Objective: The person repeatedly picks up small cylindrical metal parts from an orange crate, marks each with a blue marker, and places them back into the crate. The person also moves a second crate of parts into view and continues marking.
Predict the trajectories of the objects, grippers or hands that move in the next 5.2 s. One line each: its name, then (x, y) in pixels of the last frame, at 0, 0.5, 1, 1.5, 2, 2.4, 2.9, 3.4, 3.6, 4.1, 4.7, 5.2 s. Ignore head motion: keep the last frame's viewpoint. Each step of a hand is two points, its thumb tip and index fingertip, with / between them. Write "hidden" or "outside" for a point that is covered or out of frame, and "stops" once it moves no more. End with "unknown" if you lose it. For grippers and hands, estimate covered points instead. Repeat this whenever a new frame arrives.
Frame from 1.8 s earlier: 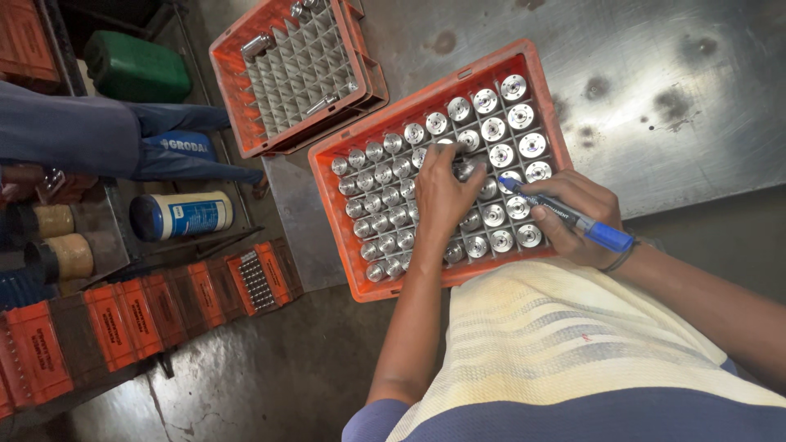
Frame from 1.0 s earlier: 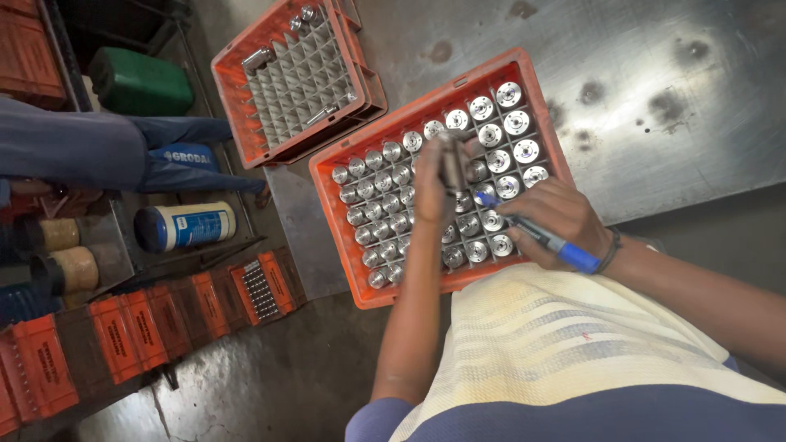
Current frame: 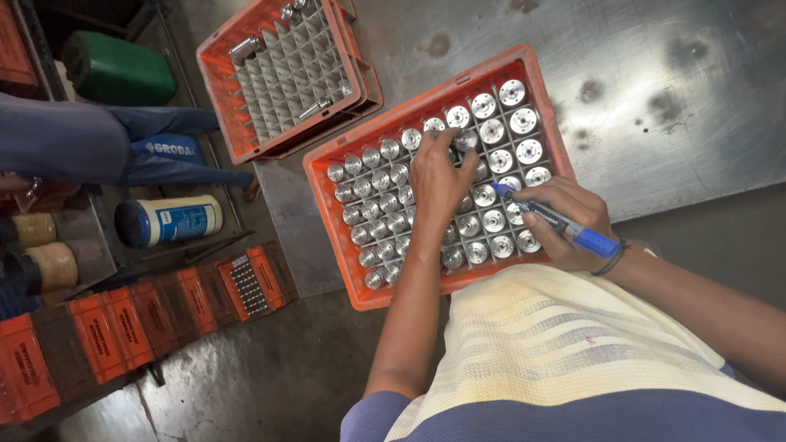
blue marker: (556, 221) (566, 212) (553, 224) (553, 219) (558, 211) (522, 246) (531, 232) (537, 216) (536, 222) (523, 239) (524, 222) (532, 217)
cylindrical metal part: (458, 117) (436, 128) (478, 176) (453, 132) (459, 114) stops
cylindrical metal part: (434, 126) (434, 126) (434, 126) (422, 132) (410, 137) (462, 182) (451, 175) (436, 124) stops
cylindrical metal part: (411, 139) (411, 139) (411, 139) (411, 139) (411, 139) (411, 139) (411, 139) (411, 138) (395, 155) (460, 188) (410, 142) (413, 134)
cylindrical metal part: (420, 161) (420, 161) (420, 161) (420, 161) (420, 161) (420, 161) (420, 161) (420, 161) (420, 161) (420, 161) (420, 161) (392, 166)
left hand: (472, 151)/(455, 132) (439, 128)/(427, 117) (467, 153)/(479, 152) (465, 140)/(438, 121) (416, 139)/(403, 126) (442, 162)/(468, 156) (449, 156)/(448, 152) (420, 146)/(395, 135) (392, 155)/(392, 137) (450, 166)/(457, 159) (412, 152)/(396, 138) (380, 166)/(394, 148)
right hand: (526, 213)/(521, 195) (528, 207)/(525, 191) (516, 228)/(510, 213) (522, 214)/(517, 197) (521, 210)/(517, 192) (501, 230)/(492, 214) (504, 228)/(496, 211) (509, 213)/(503, 196) (504, 221)/(496, 205) (499, 232)/(490, 217) (496, 220)/(489, 202) (501, 220)/(493, 203)

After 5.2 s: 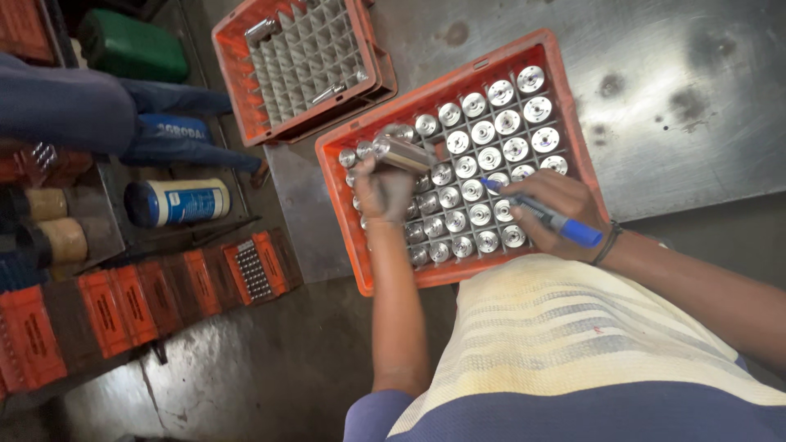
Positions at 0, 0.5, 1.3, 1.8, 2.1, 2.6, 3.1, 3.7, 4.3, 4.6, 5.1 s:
blue marker: (542, 212) (528, 222) (538, 211) (526, 208) (527, 230) (539, 212) (546, 205) (563, 191) (524, 232) (530, 222) (544, 208)
cylindrical metal part: (403, 155) (464, 178) (446, 162) (433, 149) stops
cylindrical metal part: (458, 141) (458, 141) (456, 141) (466, 169) (465, 172) (448, 142) (458, 141) stops
cylindrical metal part: (442, 173) hidden hidden hidden hidden hidden (426, 178) (464, 183) (447, 184) (454, 185) (434, 171)
left hand: (390, 155)/(404, 138) (448, 151)/(465, 146) (468, 155)/(441, 137) (451, 146)/(472, 137) (462, 152)/(469, 137) (448, 153)/(433, 134) (422, 167)/(410, 160) (466, 194)/(463, 162) (433, 164)/(450, 156) (437, 159)/(463, 156) (453, 163)/(442, 155)
right hand: (510, 214)/(503, 197) (502, 224)/(494, 208) (510, 210)/(504, 192) (499, 219)/(492, 204) (505, 221)/(497, 205) (510, 209)/(503, 190) (517, 200)/(511, 184) (533, 186)/(528, 171) (502, 223)/(494, 210) (501, 222)/(492, 209) (513, 210)/(504, 196)

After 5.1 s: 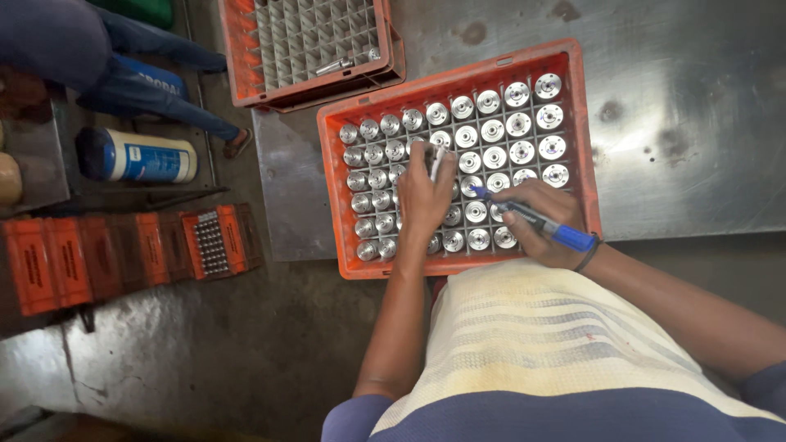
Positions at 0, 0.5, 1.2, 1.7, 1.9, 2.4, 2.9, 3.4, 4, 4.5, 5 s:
blue marker: (534, 217) (563, 202) (593, 217) (628, 246) (638, 239) (650, 239) (580, 226) (516, 241) (503, 235) (519, 224) (502, 237)
cylindrical metal part: (394, 150) (394, 150) (394, 150) (394, 150) (394, 150) (394, 150) (394, 150) (412, 173) (427, 183) hidden hidden
left hand: (448, 162)/(439, 152) (459, 181)/(451, 167) (500, 223)/(496, 211) (535, 232)/(527, 221) (543, 229)/(538, 218) (520, 225)/(517, 213) (444, 183)/(420, 166) (401, 157)/(431, 145) (433, 165)/(440, 159) (445, 187)/(430, 166) (412, 149)/(438, 141)
right hand: (504, 215)/(497, 200) (533, 196)/(529, 183) (568, 206)/(565, 193) (611, 227)/(618, 211) (619, 220)/(627, 205) (624, 223)/(628, 209) (552, 215)/(550, 205) (488, 225)/(487, 212) (470, 235)/(465, 220) (491, 212)/(490, 196) (480, 221)/(477, 207)

